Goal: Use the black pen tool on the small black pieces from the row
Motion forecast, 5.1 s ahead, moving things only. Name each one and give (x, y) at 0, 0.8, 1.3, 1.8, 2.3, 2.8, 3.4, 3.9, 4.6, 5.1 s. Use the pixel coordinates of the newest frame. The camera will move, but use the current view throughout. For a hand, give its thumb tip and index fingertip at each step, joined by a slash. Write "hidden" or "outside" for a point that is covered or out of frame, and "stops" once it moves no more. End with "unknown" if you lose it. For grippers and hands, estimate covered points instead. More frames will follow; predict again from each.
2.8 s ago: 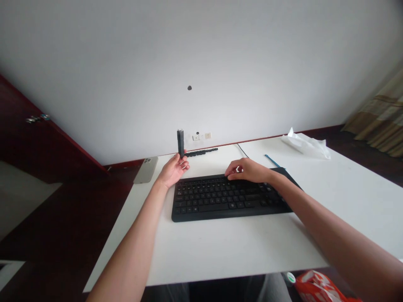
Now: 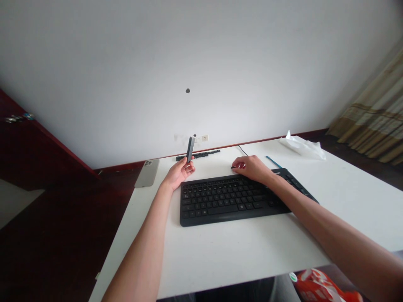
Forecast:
black pen-shaped keycap puller tool: (190, 150) (190, 150) (189, 149) (189, 149) (196, 146) (251, 153) (258, 156) (252, 159) stops
small black keycap: (233, 168) (213, 156) (210, 155) (208, 155) hidden hidden hidden hidden hidden hidden
left hand: (187, 158)/(193, 158) (186, 158)/(193, 158) (186, 158)/(192, 158) (186, 158)/(192, 159) (194, 154)/(197, 156) (240, 175)/(237, 163) (246, 189)/(245, 185) (237, 186)/(238, 182) (237, 186)/(239, 184) (236, 185)/(238, 185)
right hand: (236, 168)/(234, 168) (217, 157)/(214, 158) (214, 156)/(210, 156) (223, 156)/(219, 156) (241, 160)/(239, 159) (245, 154)/(242, 159) (250, 149)/(252, 154) (243, 152)/(252, 164) (241, 155)/(250, 165) (238, 160)/(249, 169)

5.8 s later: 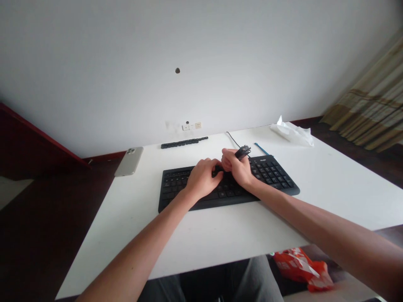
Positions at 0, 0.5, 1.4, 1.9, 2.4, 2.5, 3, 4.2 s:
black pen-shaped keycap puller tool: (237, 156) (237, 162) (245, 135) (210, 148) (164, 142) stops
small black keycap: hidden hidden hidden hidden (220, 167) (219, 162) (225, 143) (218, 154)
left hand: (221, 174)/(222, 171) (227, 172)/(235, 172) (230, 164)/(228, 156) (206, 153)/(208, 158) (163, 144)/(170, 148) stops
right hand: (222, 149)/(232, 165) (221, 153)/(230, 170) (240, 132)/(232, 138) (218, 160)/(211, 159) (221, 168)/(224, 168) (221, 162)/(223, 162) (229, 141)/(225, 141) (219, 153)/(219, 154)

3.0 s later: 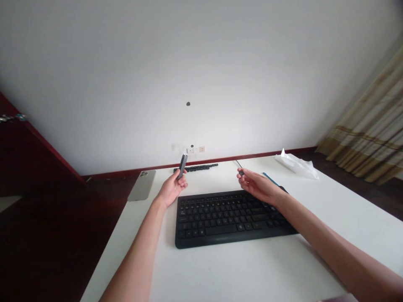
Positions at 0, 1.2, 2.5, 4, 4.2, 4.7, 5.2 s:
black pen-shaped keycap puller tool: (182, 167) (182, 168) (182, 167) (210, 164) (236, 181) (264, 168) (255, 168)
small black keycap: (241, 173) (230, 181) (214, 171) (216, 169) hidden hidden hidden
left hand: (180, 169)/(185, 173) (180, 169)/(185, 173) (179, 169)/(184, 173) (209, 172)/(211, 176) (238, 189)/(236, 192) (257, 216)/(250, 199) (254, 214)/(252, 201)
right hand: (243, 171)/(239, 171) (231, 181)/(230, 182) (219, 172)/(215, 172) (240, 185)/(233, 174) (237, 190)/(229, 184) (257, 160)/(254, 162) (251, 166)/(249, 168)

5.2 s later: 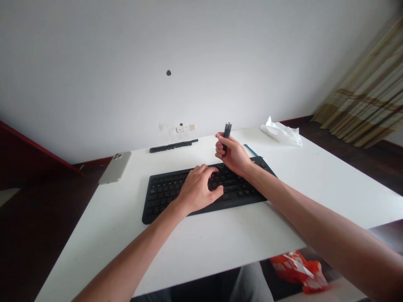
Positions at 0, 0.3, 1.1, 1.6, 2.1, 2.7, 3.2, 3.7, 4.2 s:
black pen-shaped keycap puller tool: (225, 138) (227, 144) (221, 153) (225, 160) (227, 160) (227, 163) (240, 142) (218, 150) (148, 145)
left hand: (223, 187)/(223, 174) (221, 187)/(223, 174) (216, 183)/(217, 177) (221, 173)/(228, 173) (224, 172)/(228, 170) (224, 172)/(228, 171) (229, 174)/(231, 159) (212, 160)/(215, 153) (153, 151)/(156, 152)
right hand: (220, 136)/(221, 139) (220, 135)/(229, 147) (205, 156)/(220, 162) (207, 157)/(219, 169) (210, 155)/(222, 170) (213, 155)/(226, 171) (226, 139)/(231, 148) (212, 149)/(202, 147) (217, 168)/(215, 169)

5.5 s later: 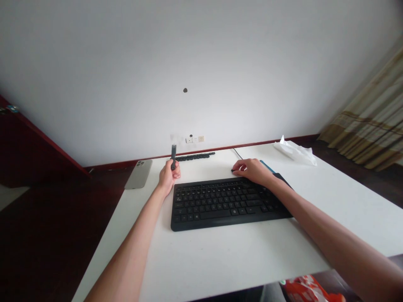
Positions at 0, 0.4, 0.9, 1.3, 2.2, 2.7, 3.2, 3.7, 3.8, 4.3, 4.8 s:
black pen-shaped keycap puller tool: (173, 158) (171, 158) (170, 158) (171, 158) (196, 154) (232, 166) stops
small black keycap: (232, 170) (224, 164) (210, 157) (211, 156) (213, 156) hidden hidden hidden hidden hidden hidden
left hand: (175, 159)/(176, 166) (172, 159)/(174, 166) (172, 159)/(174, 167) (172, 159)/(174, 167) (197, 164)/(196, 167) (221, 182)/(218, 184) (219, 179)/(213, 190) stops
right hand: (235, 172)/(234, 172) (229, 165)/(225, 166) (215, 158)/(211, 158) (217, 158)/(211, 157) (233, 167)/(230, 166) (229, 167)/(226, 167) stops

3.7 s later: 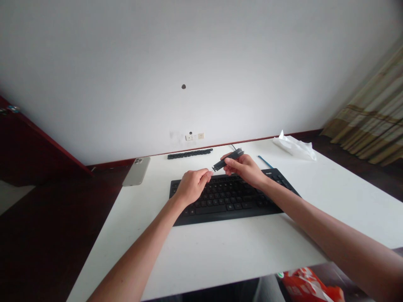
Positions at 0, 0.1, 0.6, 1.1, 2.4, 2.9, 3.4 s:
black pen-shaped keycap puller tool: (228, 159) (228, 159) (227, 161) (227, 159) (238, 153) (256, 148) (263, 146)
left hand: (212, 173)/(208, 185) (212, 173)/(208, 185) (212, 172)/(207, 185) (212, 172)/(207, 184) (214, 174)/(213, 175) (252, 192)/(247, 177) (256, 188)/(249, 179)
right hand: (225, 160)/(222, 161) (225, 160)/(222, 161) (225, 160)/(222, 162) (224, 159)/(222, 162) (234, 149)/(234, 154) (253, 140)/(248, 142) (259, 135)/(253, 139)

